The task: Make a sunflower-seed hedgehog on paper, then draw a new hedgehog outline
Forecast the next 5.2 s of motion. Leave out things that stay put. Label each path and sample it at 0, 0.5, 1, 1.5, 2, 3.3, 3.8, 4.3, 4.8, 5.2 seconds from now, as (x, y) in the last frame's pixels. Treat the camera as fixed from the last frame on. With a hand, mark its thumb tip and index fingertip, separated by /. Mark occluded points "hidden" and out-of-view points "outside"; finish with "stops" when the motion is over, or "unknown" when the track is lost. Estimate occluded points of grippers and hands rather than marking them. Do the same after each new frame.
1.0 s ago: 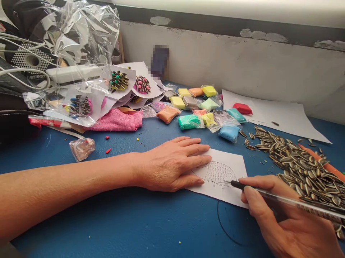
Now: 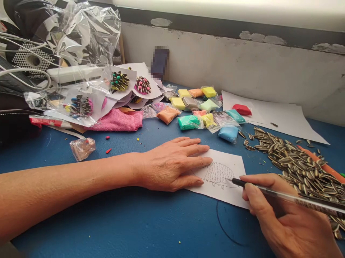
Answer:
right hand: (247, 186)/(242, 182) (248, 189)/(241, 188) (247, 188)/(243, 186) (249, 187)/(244, 188) (253, 187)/(246, 186) (254, 186)/(248, 187) (251, 185)/(246, 186) (251, 186)/(245, 186) (253, 188)/(248, 189) (250, 188)/(245, 188)

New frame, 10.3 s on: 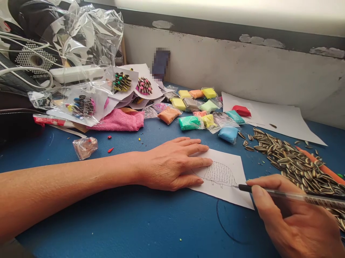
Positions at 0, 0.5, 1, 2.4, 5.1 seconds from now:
black and clear pen: (289, 196) (286, 199) (289, 195) (296, 178) hidden
left hand: (203, 184)/(212, 164) (203, 184)/(213, 164) (200, 184)/(212, 161) (205, 184)/(209, 161) (192, 151)/(198, 144)
right hand: (255, 187)/(250, 194) (250, 188)/(246, 189) (255, 183)/(248, 190) (263, 172)/(258, 196) unknown

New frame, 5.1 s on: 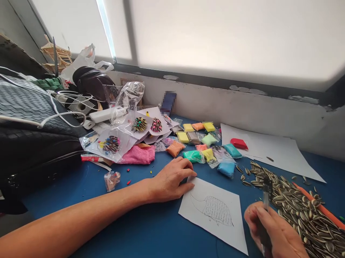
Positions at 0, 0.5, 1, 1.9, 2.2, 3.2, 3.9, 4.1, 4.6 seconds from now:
left hand: (193, 185)/(198, 178) (198, 226)/(211, 192) (198, 223)/(211, 190) (197, 221)/(211, 192) (196, 221)/(210, 192) (197, 221)/(209, 188) stops

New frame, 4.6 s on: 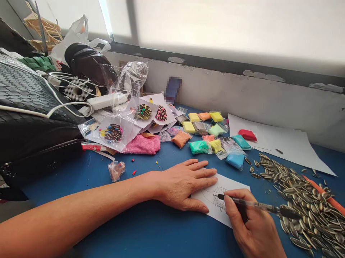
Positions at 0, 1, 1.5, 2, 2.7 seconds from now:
black and clear pen: (257, 206) (257, 207) (266, 199) (273, 193) (263, 198)
paper with hedgehog drawing: (221, 201) (221, 201) (221, 201) (223, 191) (223, 191)
left hand: (207, 213)/(218, 180) (210, 217)/(221, 181) (209, 209)/(218, 182) (202, 180)/(211, 171) (200, 173)/(205, 164)

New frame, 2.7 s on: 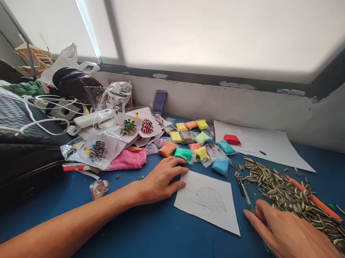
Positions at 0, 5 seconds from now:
black and clear pen: (249, 201) (242, 194)
bag of yellow clay: (202, 153) (198, 168)
left hand: (185, 183)/(190, 173) (211, 173)/(205, 167)
right hand: (247, 210)/(262, 228) (241, 196)/(241, 187)

